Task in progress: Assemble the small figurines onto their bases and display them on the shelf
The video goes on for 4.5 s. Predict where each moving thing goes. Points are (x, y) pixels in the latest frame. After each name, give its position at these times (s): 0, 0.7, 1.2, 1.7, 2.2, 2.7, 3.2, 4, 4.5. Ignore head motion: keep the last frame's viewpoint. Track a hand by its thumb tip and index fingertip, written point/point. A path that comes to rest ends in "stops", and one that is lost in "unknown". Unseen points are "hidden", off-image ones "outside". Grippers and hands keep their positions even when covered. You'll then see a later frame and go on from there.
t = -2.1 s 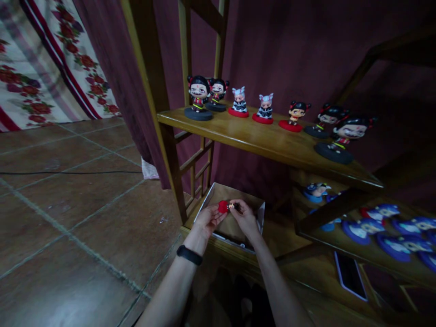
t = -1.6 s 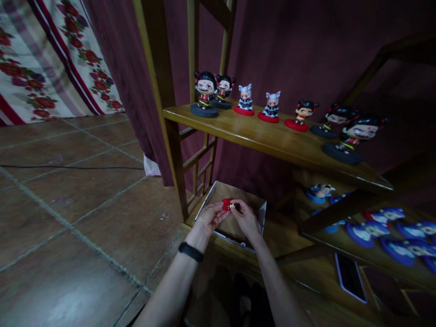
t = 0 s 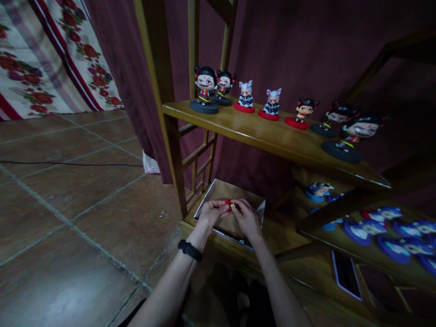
round red base: (228, 205) (233, 202) (233, 203) (232, 204) (230, 209) (228, 214) (232, 216) (233, 213) (235, 216)
left hand: (231, 206)/(230, 205) (231, 210)/(235, 206) (236, 215)/(240, 212) (239, 217)/(243, 212) (235, 215)/(239, 211) (232, 208)/(230, 206) (234, 210)/(231, 209) (232, 209)/(231, 207) (237, 212)/(235, 208)
right hand: (234, 209)/(230, 202) (234, 210)/(235, 203) (241, 209)/(238, 207) unknown

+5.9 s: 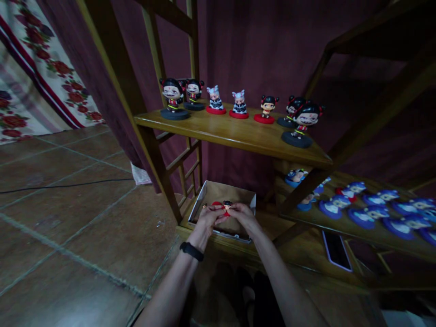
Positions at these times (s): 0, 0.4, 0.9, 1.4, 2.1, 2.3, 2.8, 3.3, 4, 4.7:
small black-haired figurine: (228, 206) (228, 205) (228, 207) (227, 205) (235, 207) (238, 212) (254, 237) (265, 283) (232, 299) (230, 292)
round red base: (227, 214) (228, 214) (228, 215) (228, 212) hidden hidden hidden hidden (231, 309) (231, 302)
left hand: (227, 211)/(225, 208) (229, 208)/(226, 205) (229, 209)/(225, 207) (229, 209)/(227, 205) (231, 215)/(231, 201) (230, 219)/(234, 203) (241, 246)/(250, 226) (252, 299)/(266, 273) (238, 307)/(234, 291) (234, 304)/(229, 284)
right hand: (227, 210)/(228, 210) (229, 209)/(229, 206) (228, 210)/(229, 208) (231, 207)/(228, 206) (234, 212)/(233, 205) (236, 217)/(236, 209) (246, 241)/(249, 231) (257, 286)/(259, 269) (235, 308)/(235, 295) (235, 295)/(233, 284)

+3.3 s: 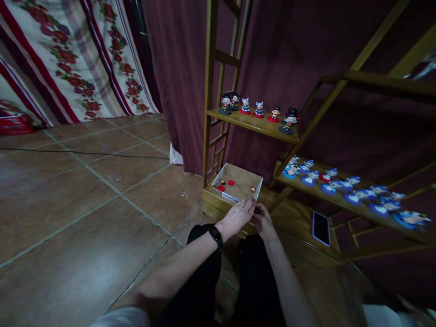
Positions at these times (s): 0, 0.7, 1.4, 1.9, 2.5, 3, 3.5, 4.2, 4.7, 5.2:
small black-haired figurine: (258, 210) (236, 213) (235, 210) (232, 197) (245, 138) (247, 138) (261, 109) hidden hidden (270, 116)
round red base: hidden (234, 219) (234, 216) (231, 202) (244, 147) (249, 145) (259, 118) hidden hidden (268, 124)
left hand: (249, 212)/(259, 203) (240, 220)/(238, 217) (238, 216)/(236, 211) (239, 208)/(236, 200) (257, 151)/(248, 138) (257, 148)/(252, 142) (275, 120)/(265, 108) unknown
right hand: (252, 213)/(255, 207) (239, 218)/(239, 217) (239, 213)/(238, 214) (245, 214)/(241, 209) (251, 215)/(247, 210) stops

